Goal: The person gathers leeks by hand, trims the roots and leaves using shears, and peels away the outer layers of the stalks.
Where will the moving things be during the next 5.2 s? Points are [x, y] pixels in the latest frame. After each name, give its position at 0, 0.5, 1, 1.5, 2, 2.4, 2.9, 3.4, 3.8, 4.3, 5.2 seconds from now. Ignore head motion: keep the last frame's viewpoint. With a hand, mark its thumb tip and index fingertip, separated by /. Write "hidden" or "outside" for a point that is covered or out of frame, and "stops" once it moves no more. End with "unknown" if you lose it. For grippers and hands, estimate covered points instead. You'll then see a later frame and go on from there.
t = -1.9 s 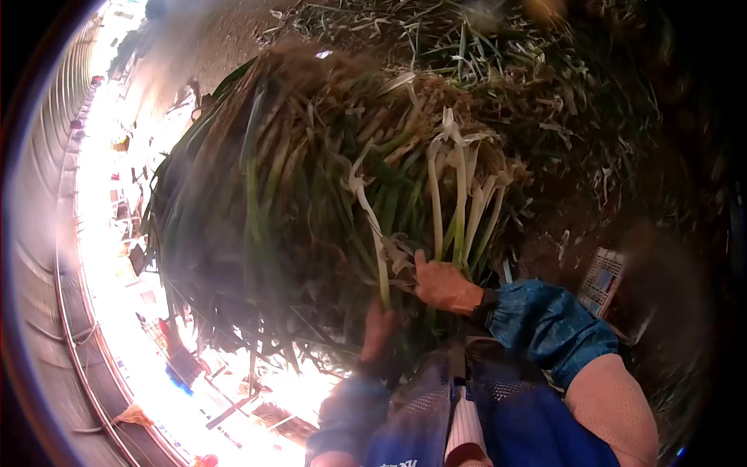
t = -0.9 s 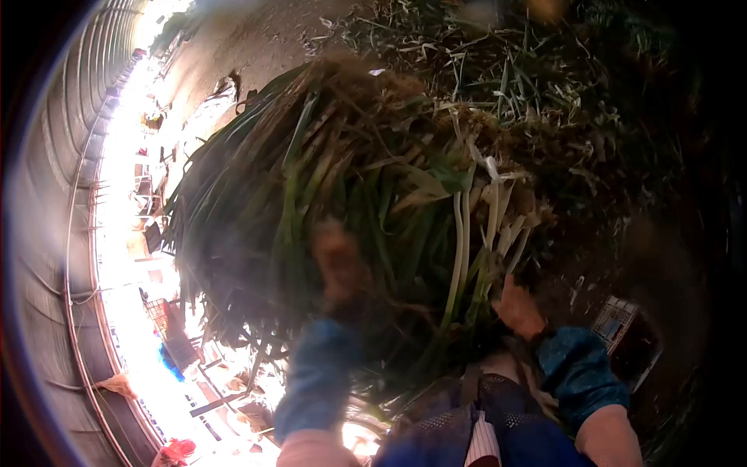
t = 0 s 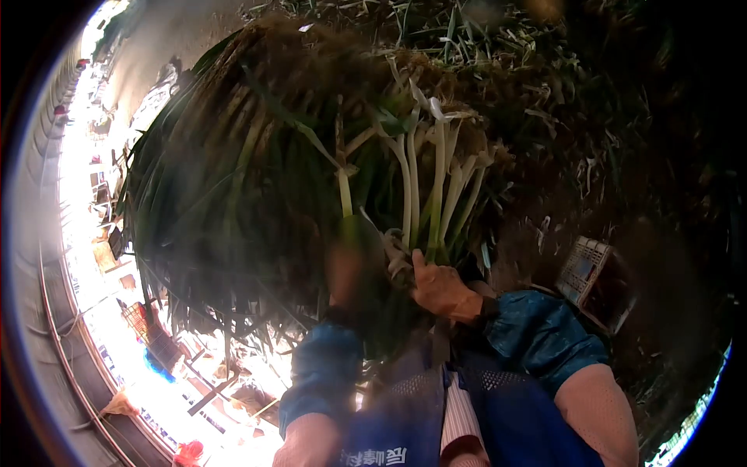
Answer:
cloth-wrapped metal-tipped trimming tool: [393, 252] [365, 210] [347, 190] [386, 228] [425, 181] [408, 222] [385, 279] [386, 263] [368, 225] [364, 229] [419, 195]
long straight leek: [344, 187] [335, 198] [326, 200] [404, 172] [346, 181] stops
thick pale leek: hidden hidden hidden hidden hidden [254, 148] [340, 190] [341, 188] [331, 203] [333, 215] [422, 179]
left hand: [369, 263]/[355, 241] [357, 284]/[350, 263] [349, 301]/[346, 281] [388, 279]/[378, 259] [346, 257]/[340, 245] [253, 193]/[245, 188] [350, 237]/[354, 233] [352, 235]/[354, 230] [345, 253]/[348, 251] [352, 267]/[352, 257] [321, 165]/[319, 159]
right hand: [419, 292]/[421, 260] [390, 249]/[394, 223] [360, 210]/[362, 186] [410, 241]/[415, 217] [434, 228]/[441, 210] [418, 263]/[430, 234] [412, 311]/[415, 277] [413, 300]/[417, 273] [396, 262]/[399, 230] [392, 256]/[396, 230] [423, 236]/[434, 203]

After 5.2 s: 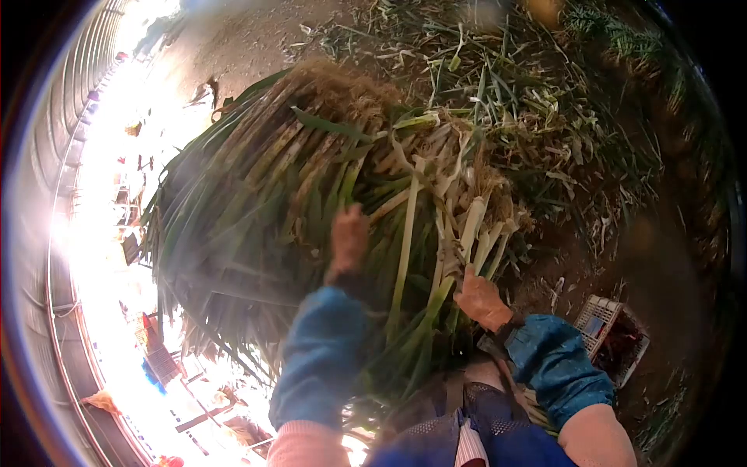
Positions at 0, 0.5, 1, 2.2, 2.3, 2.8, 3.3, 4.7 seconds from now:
cloth-wrapped metal-tipped trimming tool: [452, 259] [438, 279] [419, 335] [399, 281] [398, 304] [414, 305] [416, 292] [423, 319]
thin leek: [349, 184] [357, 191] [377, 244] [371, 267] [376, 276] [388, 279] [387, 265] [445, 254]
left hand: [360, 221]/[359, 214] [355, 217]/[348, 216] [377, 279]/[380, 277] [380, 309]/[375, 304] [383, 318]/[379, 312] [396, 324]/[391, 317] [405, 313]/[400, 308] [392, 279]/[372, 272]
right hand: [453, 299]/[464, 268] [447, 320]/[461, 289] [441, 367]/[448, 341] [420, 320]/[427, 292] [420, 332]/[425, 304] [432, 338]/[439, 310] [437, 320]/[444, 290] [439, 356]/[450, 331]

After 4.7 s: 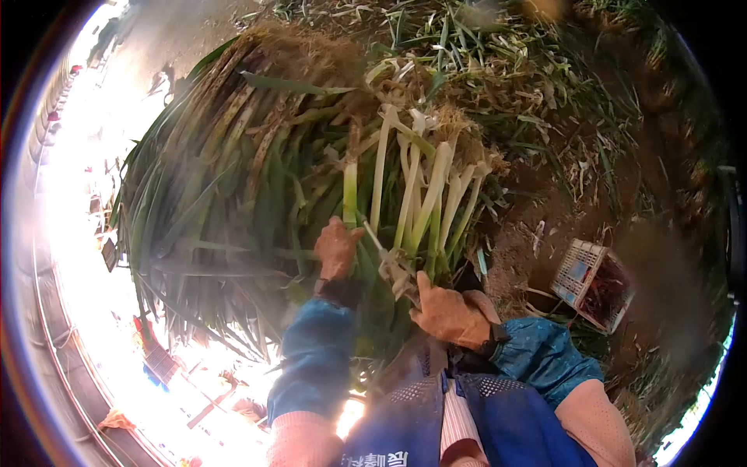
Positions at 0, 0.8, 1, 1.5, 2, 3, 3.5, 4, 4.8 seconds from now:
cloth-wrapped metal-tipped trimming tool: [394, 271] [381, 235] [383, 267] [375, 232] [400, 234] [413, 241] [387, 273] [374, 270] [378, 252]
thick white and green leek: [350, 193] [348, 227] [346, 230] [350, 225] [375, 193] [370, 175] stops
medium white and green leek: hidden hidden hidden hidden hidden [325, 180] [335, 203] [337, 199] [323, 182]
left hand: [359, 232]/[338, 228] [361, 256]/[342, 257] [366, 271]/[350, 271] [371, 281]/[361, 275] [393, 264]/[385, 255] [321, 209]/[313, 199] [334, 235]/[337, 227] [340, 243]/[338, 227] [325, 221]/[316, 218]
right hand: [416, 310]/[425, 282] [397, 275]/[406, 253] [409, 298]/[414, 276] [399, 263]/[405, 228] [425, 257]/[427, 231] [427, 280]/[437, 243] [411, 311]/[418, 270] [403, 303]/[407, 279] [405, 292]/[409, 256]

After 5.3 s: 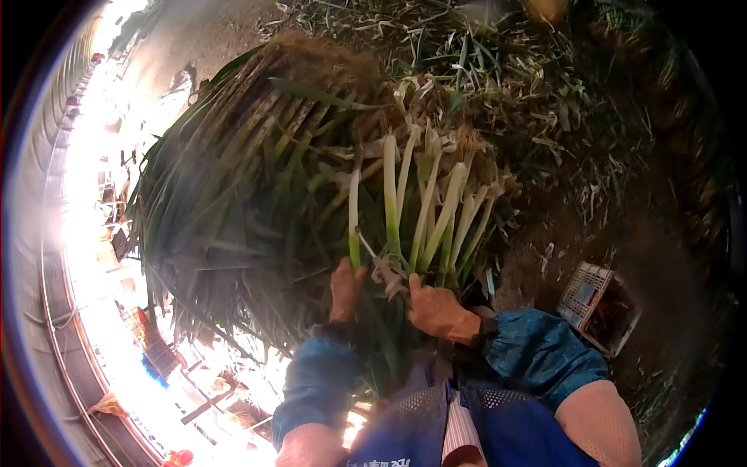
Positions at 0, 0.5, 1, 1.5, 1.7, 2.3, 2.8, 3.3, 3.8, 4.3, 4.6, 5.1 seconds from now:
cloth-wrapped metal-tipped trimming tool: [388, 272] [389, 235] [384, 227] [434, 193] [409, 217] [372, 244] [382, 288] [390, 241] [400, 256] [375, 235] [382, 256] [371, 221]
medium white and green leek: [354, 218] [359, 222] [367, 207] [388, 190] [383, 176] stops
large stout leek: hidden hidden hidden hidden hidden [326, 179] [350, 199] [358, 224] [363, 251] [363, 251] [366, 245] [364, 235]
left hand: [364, 268]/[354, 266] [373, 283]/[364, 282] [377, 272]/[370, 266] [397, 256]/[389, 252] [323, 206]/[320, 199] [318, 217]/[309, 207] [352, 251]/[340, 246] [370, 284]/[352, 278] [376, 322]/[371, 319] [380, 315]/[365, 310] [382, 317]/[366, 310] [381, 320]/[360, 302]
right hand: [416, 303]/[419, 279] [413, 265]/[418, 247] [408, 255]/[414, 226] [439, 232]/[445, 208] [427, 244]/[432, 215] [393, 288]/[400, 249] [402, 319]/[410, 294] [403, 286]/[409, 250] [413, 290]/[414, 258] [397, 269]/[400, 239] [402, 285]/[410, 256] [389, 254]/[397, 225]

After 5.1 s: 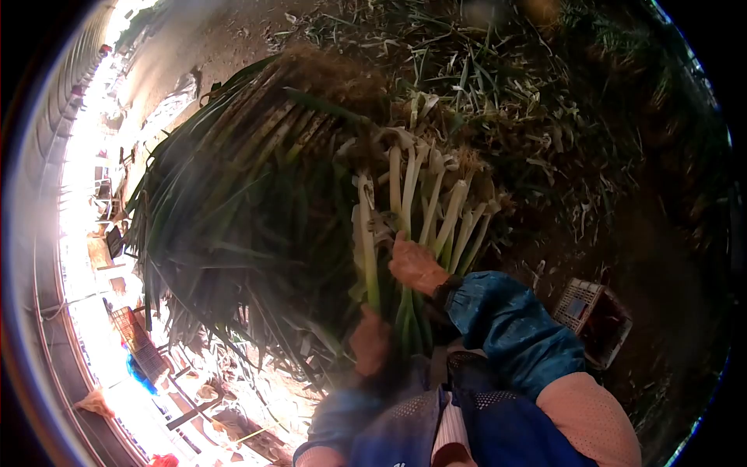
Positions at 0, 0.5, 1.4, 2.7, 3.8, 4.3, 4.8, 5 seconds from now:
cloth-wrapped metal-tipped trimming tool: [379, 230] [400, 268] [438, 235] [383, 250] [389, 320] [407, 275] [373, 257] [370, 260]
large stout leek: [369, 245] [332, 132] [397, 202] stops
long yellow-green leek: hidden hidden hidden [333, 201] [334, 218] [338, 215] [340, 240] [338, 254]
left hand: [385, 325]/[365, 308] [355, 228]/[339, 209] [242, 233]/[212, 217] [347, 275]/[331, 254] [335, 266]/[345, 261] [309, 225]/[305, 222] [354, 293]/[341, 281] [354, 311]/[345, 302]
right hand: [396, 261]/[403, 235] [422, 302]/[429, 279] [442, 270]/[458, 238] [404, 288]/[407, 259] [417, 348]/[421, 325] [420, 312]/[431, 274] [398, 289]/[403, 268] [398, 291]/[401, 270]

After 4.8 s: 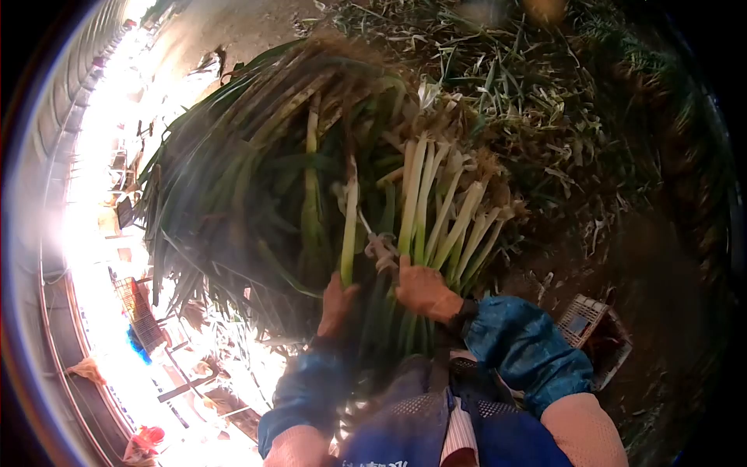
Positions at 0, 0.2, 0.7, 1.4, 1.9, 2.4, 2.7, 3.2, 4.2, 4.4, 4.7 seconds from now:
cloth-wrapped metal-tipped trimming tool: [381, 250] [377, 253] [377, 243] [418, 238] [421, 250] [408, 293] [392, 301] [394, 272] [400, 266] [398, 276] [398, 274]
long yellow-green leek: [349, 230] [345, 243] [353, 251] [409, 208] [390, 206] [390, 206] [390, 206] [390, 206] [390, 206] [390, 206] hidden
leafy green leek: [312, 158] [312, 158] [312, 158] [312, 158] [312, 158] [367, 198] [356, 207] [360, 203] [381, 205] [392, 224] [399, 224]
left hand: [358, 284]/[346, 271] [355, 303]/[347, 293] [356, 313]/[352, 300] [428, 260]/[421, 242] [320, 212]/[306, 202] [353, 257]/[347, 238] [349, 249]/[349, 240] [345, 225]/[339, 229] [367, 256]/[357, 254] [387, 265]/[378, 263] [401, 262]/[393, 258]
right hand: [402, 285]/[409, 265] [402, 287]/[407, 266] [388, 274]/[386, 256] [432, 272]/[436, 263] [431, 281]/[440, 259] [423, 319]/[423, 294] [413, 336]/[421, 313] [405, 310]/[412, 283] [421, 303]/[425, 289] [417, 292]/[421, 279] [416, 304]/[418, 283]

